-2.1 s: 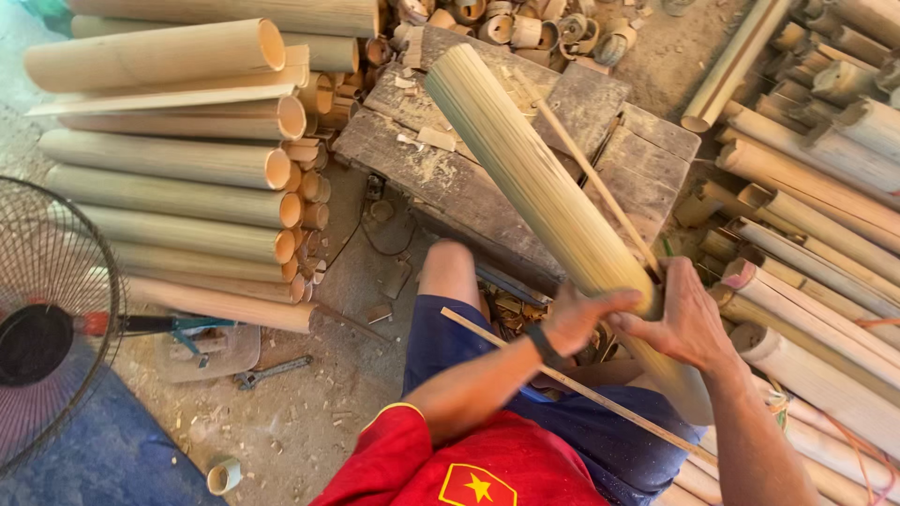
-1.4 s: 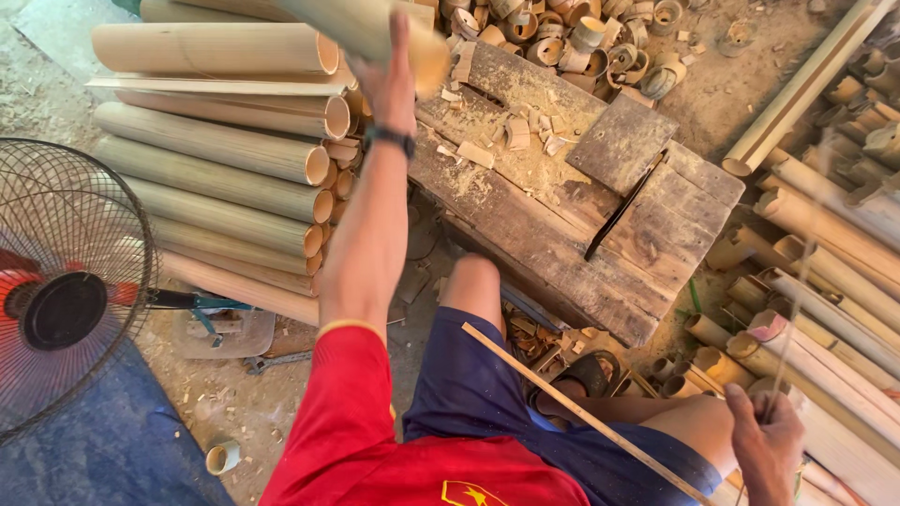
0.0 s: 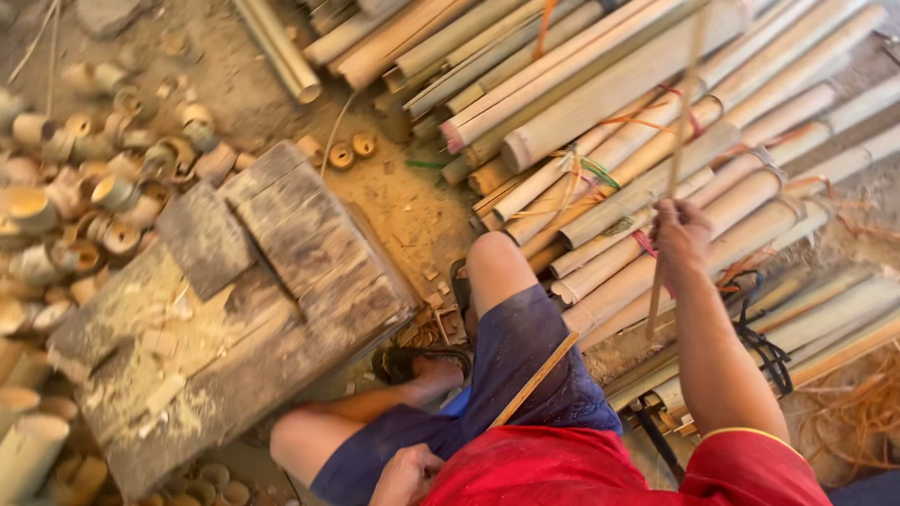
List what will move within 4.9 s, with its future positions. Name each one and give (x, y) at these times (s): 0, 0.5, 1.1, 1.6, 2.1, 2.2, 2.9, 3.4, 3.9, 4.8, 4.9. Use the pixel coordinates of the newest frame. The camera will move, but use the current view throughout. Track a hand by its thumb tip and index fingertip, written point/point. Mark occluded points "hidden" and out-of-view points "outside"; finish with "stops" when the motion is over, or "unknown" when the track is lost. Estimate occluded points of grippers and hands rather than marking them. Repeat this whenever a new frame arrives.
long pale green bamboo tube: (570, 96) (570, 96) (570, 96) (619, 52) (685, 111) (675, 135) (402, 336) (445, 305) (419, 323) (494, 198) (494, 187)
thin pale bamboo measuring stick: (678, 162) (496, 120) (545, 125) (565, 96) (717, 165) (717, 200) (549, 193) (378, 352) (389, 338) (461, 205) (458, 193)
left hand: (448, 472)/(444, 466) (475, 386)/(474, 387) (479, 348)/(480, 349) (469, 368)/(471, 369) (430, 457)/(422, 419) (434, 417)/(423, 380) (247, 434)/(261, 393) (266, 420)/(271, 380) (267, 408)/(267, 385) (412, 297)/(386, 286) (415, 284)/(388, 264)
right hand: (662, 200)/(655, 204) (499, 151)/(498, 171) (501, 142)/(494, 148) (531, 92)/(509, 118) (650, 236)/(629, 243) (668, 282)/(662, 290) (562, 230)/(575, 210) (411, 316)/(425, 310) (413, 333)/(410, 318) (495, 236)/(463, 192) (491, 224)/(459, 180)

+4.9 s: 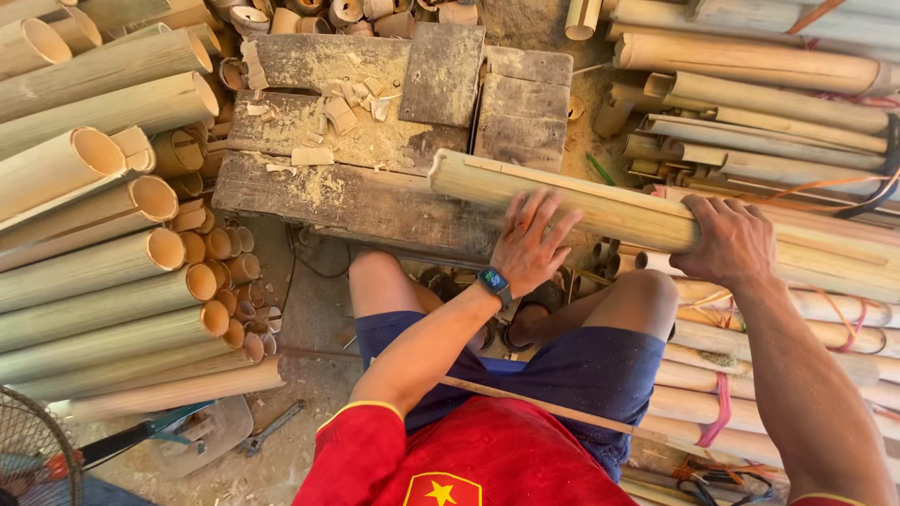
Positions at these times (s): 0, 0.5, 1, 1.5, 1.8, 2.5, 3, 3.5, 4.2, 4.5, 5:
long pale green bamboo tube: (668, 228) (668, 211) (666, 200) (670, 191) (671, 192) (667, 191) (684, 245) (618, 322) stops
thin pale bamboo measuring stick: (675, 211) (669, 188) (675, 163) (671, 153) (697, 167) (708, 156) (651, 177) (588, 201) (665, 228) (707, 244) (585, 314)
broken bamboo end offcut: hidden hidden hidden hidden hidden (443, 163) (426, 146) (435, 152) (495, 14) hidden hidden
left hand: (563, 249)/(574, 215) (566, 219)/(574, 171) (576, 214)/(577, 164) (563, 204)/(552, 150) (573, 207)/(566, 153) (568, 213)/(559, 151) (519, 204)/(474, 179) (424, 283)/(407, 272) (415, 298)/(404, 288) (407, 293)/(402, 286) (402, 284)/(387, 276)
right hand: (674, 260)/(688, 202) (668, 241)/(691, 186) (681, 240)/(714, 172) (685, 229)/(731, 165) (693, 232)/(726, 183) (695, 217)/(732, 173) (689, 286)/(718, 232) (613, 209)/(610, 205) (570, 205)/(577, 204) (631, 181)/(632, 178) (613, 326)/(609, 305)

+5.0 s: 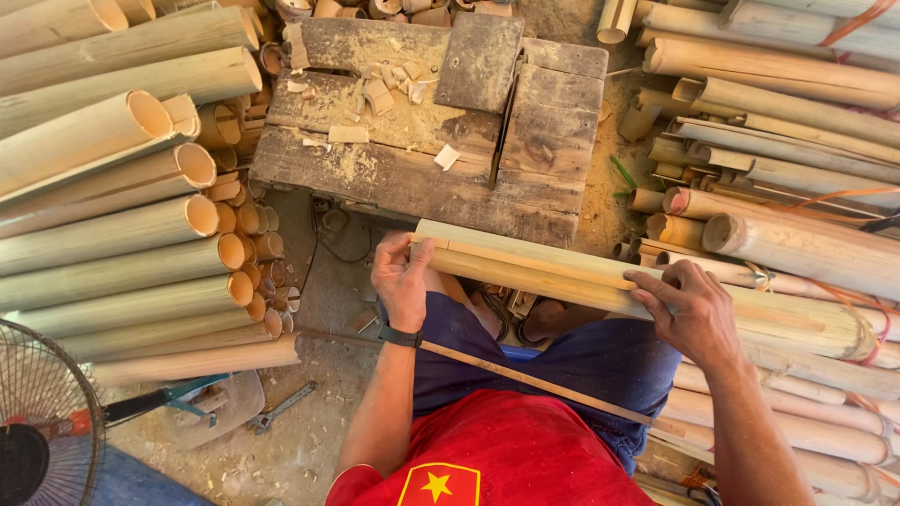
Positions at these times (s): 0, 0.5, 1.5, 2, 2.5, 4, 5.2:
long pale green bamboo tube: (640, 291) (641, 291) (691, 235) (659, 241) (667, 192) (663, 172) (662, 172)
thin pale bamboo measuring stick: (605, 278) (607, 280) hidden hidden (655, 170) hidden (656, 149)
left hand: (426, 244)/(412, 237) (434, 243)/(423, 241) (537, 178)/(528, 124) (560, 175)/(549, 176) (469, 158)/(466, 132) (473, 111)/(470, 124) (474, 106)/(466, 133)
right hand: (632, 293)/(629, 272) (633, 297)/(603, 280) (715, 334)/(730, 285) (631, 262)/(661, 198) (638, 222)/(654, 160) (645, 210)/(679, 149) (640, 204)/(682, 154)

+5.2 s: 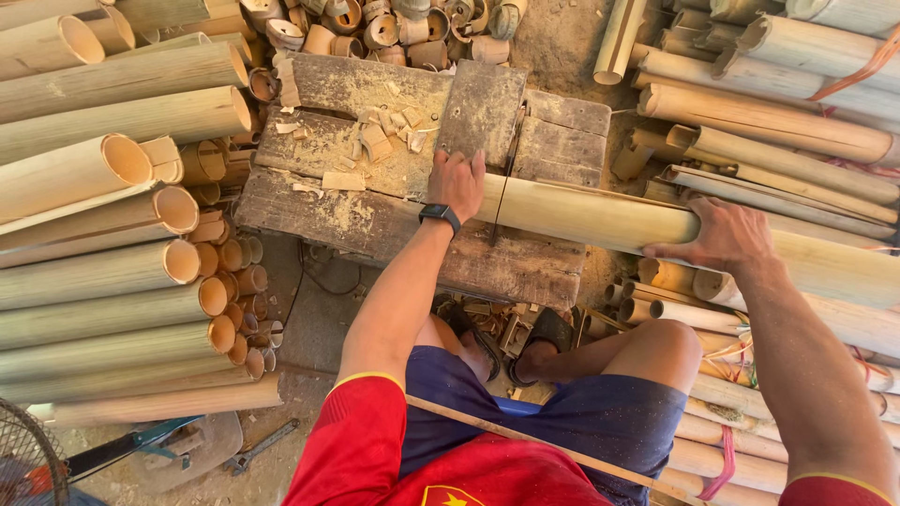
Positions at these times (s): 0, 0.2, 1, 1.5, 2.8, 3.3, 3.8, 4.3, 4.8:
long pale green bamboo tube: (668, 229) (686, 248) (579, 285) (211, 135) hidden hidden hidden hidden hidden
thick tan bamboo tube: (837, 316) (837, 316) (837, 316) (837, 316) (837, 316) (837, 316) (861, 321) (777, 401) (713, 256)
thin pale bamboo measuring stick: (661, 204) (643, 201) (562, 186) (647, 246) (683, 472) (708, 343) (742, 341) (685, 378) (601, 431)
left hand: (480, 152)/(470, 176) (481, 156)/(467, 182) (602, 362)/(565, 287) (232, 136)/(209, 135) (487, 439)/(486, 436) (473, 431)/(469, 419) (509, 412)/(503, 398) (778, 420)/(756, 433) (588, 330)/(627, 253)
right hand: (646, 259)/(685, 208) (652, 253)/(689, 234) (600, 270)/(604, 277) (653, 293)/(655, 313) (710, 444)/(694, 459) (705, 314)/(746, 320) (742, 305)/(815, 308) outside/(811, 492) (603, 448)/(604, 426)

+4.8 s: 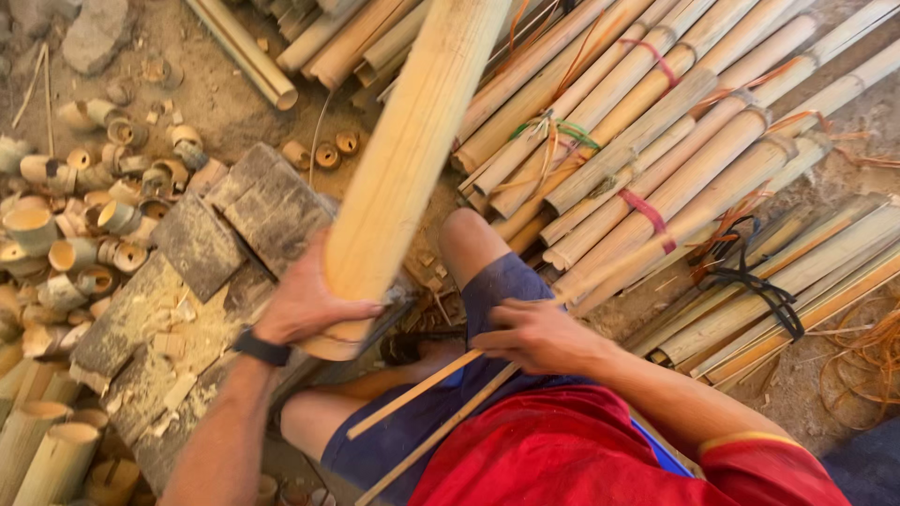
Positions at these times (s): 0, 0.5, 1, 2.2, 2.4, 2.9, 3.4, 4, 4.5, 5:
thick tan bamboo tube: (408, 155) (458, 237) (452, 254) (467, 150) (464, 144) (458, 142) (456, 133) (459, 128) (456, 133) (457, 137)
thin pale bamboo measuring stick: (513, 330) (475, 335) stops
flat tan bamboo measuring stick: (443, 429) (469, 408) (398, 304) hidden hidden (375, 156) (367, 147) hidden hidden hidden
left hand: (376, 309)/(346, 231) (354, 429)/(318, 354) (319, 406)/(308, 384) (393, 246)/(339, 229) (356, 236)/(323, 209) (375, 237)/(330, 203) (385, 241)/(327, 199) (374, 238)/(322, 202) (349, 242)/(302, 212) (377, 242)/(309, 219)
right hand: (490, 358)/(472, 345) (493, 396)/(484, 395) (407, 278)/(394, 272) (439, 207)/(394, 160) (434, 192)/(396, 149) (458, 167)/(410, 104) (464, 159)/(416, 94) (456, 146)/(428, 92) (456, 141)/(444, 106) (468, 159)/(432, 110)

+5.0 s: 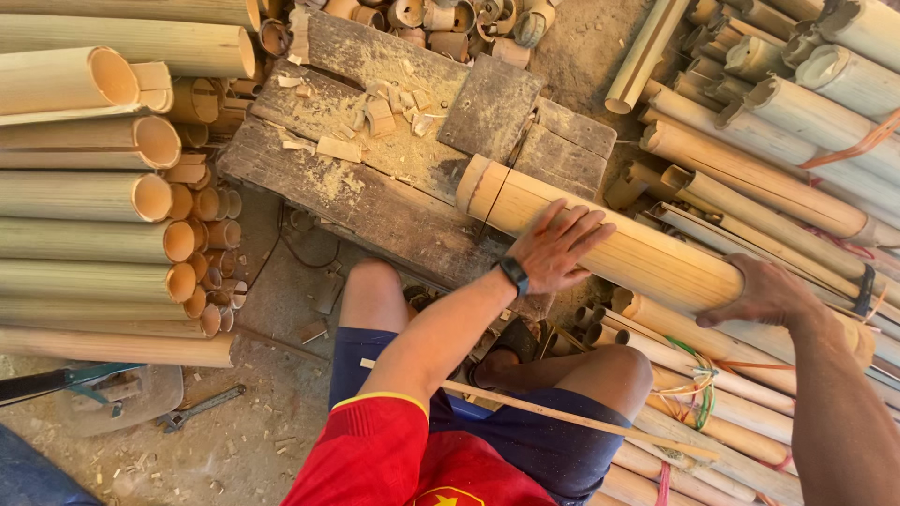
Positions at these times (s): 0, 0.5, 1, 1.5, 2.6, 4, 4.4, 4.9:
thick tan bamboo tube: (661, 263) (665, 261) (610, 343) (646, 355) (617, 374) (592, 347) (808, 379) (661, 337)
flat tan bamboo measuring stick: hidden (695, 245) (669, 275) (641, 307) (615, 321) (534, 336) (692, 367) (641, 336)
left hand: (591, 274)/(615, 217) (575, 273)/(598, 199) (427, 248)/(430, 206) (435, 289)/(404, 253) (444, 300)/(434, 277) (409, 293)/(388, 285) (498, 308)/(475, 266) (609, 310)/(605, 288)
right hand: (706, 324)/(726, 262) (692, 323)/(721, 259) (667, 415)/(698, 342) (709, 440)/(754, 359) (623, 413)/(678, 356) (609, 360)/(580, 327) (755, 370)/(772, 354) (672, 392)/(673, 325)

